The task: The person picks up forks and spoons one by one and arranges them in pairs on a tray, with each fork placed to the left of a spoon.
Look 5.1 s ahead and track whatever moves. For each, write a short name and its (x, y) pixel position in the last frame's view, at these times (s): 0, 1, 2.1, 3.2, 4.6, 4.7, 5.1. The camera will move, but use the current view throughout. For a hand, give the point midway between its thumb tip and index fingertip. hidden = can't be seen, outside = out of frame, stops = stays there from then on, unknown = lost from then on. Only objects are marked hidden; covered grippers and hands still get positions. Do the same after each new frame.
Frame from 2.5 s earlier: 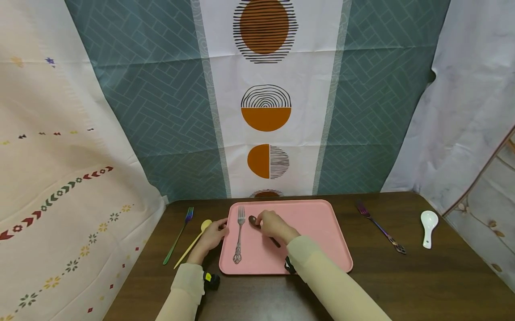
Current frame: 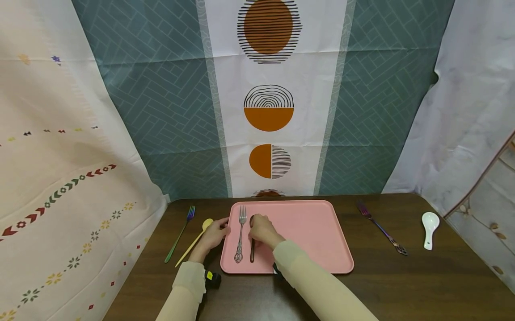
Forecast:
right hand: (249, 236) (255, 224) (277, 230) (298, 213) (321, 205) (322, 205) (329, 206)

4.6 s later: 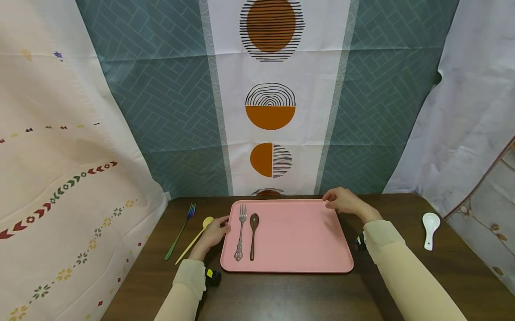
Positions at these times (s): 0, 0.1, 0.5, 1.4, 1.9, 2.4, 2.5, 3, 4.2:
right hand: (322, 204) (323, 204) (330, 206) (343, 205) (351, 207) (358, 210) (359, 210) (366, 213) (373, 218)

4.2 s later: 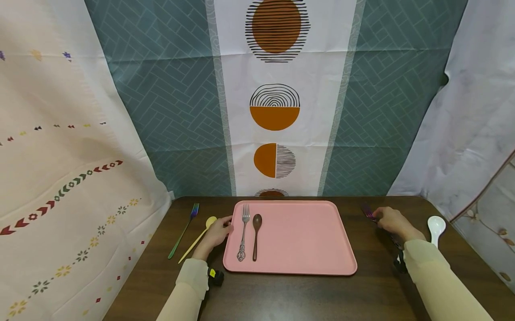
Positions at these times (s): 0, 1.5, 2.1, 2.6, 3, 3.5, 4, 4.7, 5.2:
ornate purple fork: (387, 231) (388, 231) (386, 228) (380, 227) (377, 225) (370, 224) (364, 222) (352, 221) (345, 219)
right hand: (377, 220) (378, 221) (375, 217) (368, 214) (366, 213) (358, 212) (351, 210) (339, 208) (333, 209)

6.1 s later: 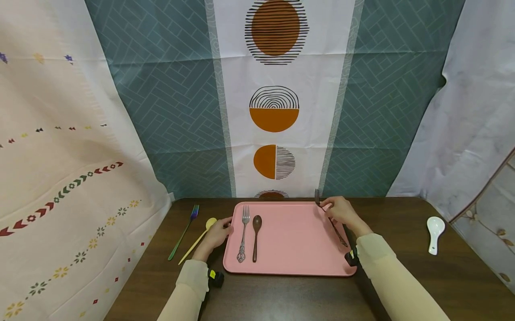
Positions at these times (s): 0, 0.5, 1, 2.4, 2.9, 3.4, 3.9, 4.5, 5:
ornate purple fork: (331, 219) (324, 220) (317, 222) (297, 229) (295, 231) (287, 232) (282, 233) stops
right hand: (321, 210) (315, 212) (308, 214) (288, 222) (285, 223) (281, 224) (279, 226) stops

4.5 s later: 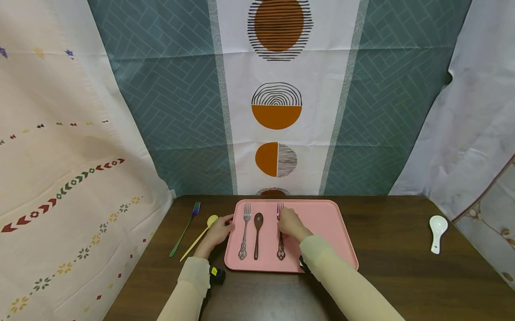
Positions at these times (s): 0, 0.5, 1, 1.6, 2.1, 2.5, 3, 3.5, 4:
right hand: (279, 224) (278, 225) (278, 225) (276, 224) (283, 222) (298, 217) (319, 211) (343, 208) (360, 209)

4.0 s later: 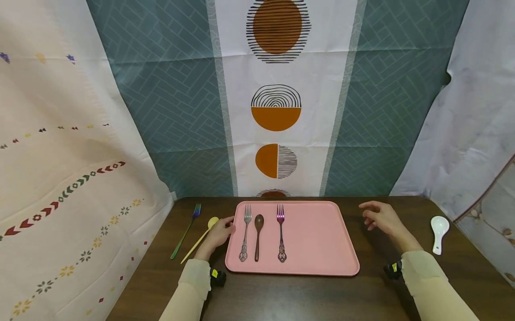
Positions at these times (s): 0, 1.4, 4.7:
right hand: (361, 210) (419, 216) unknown

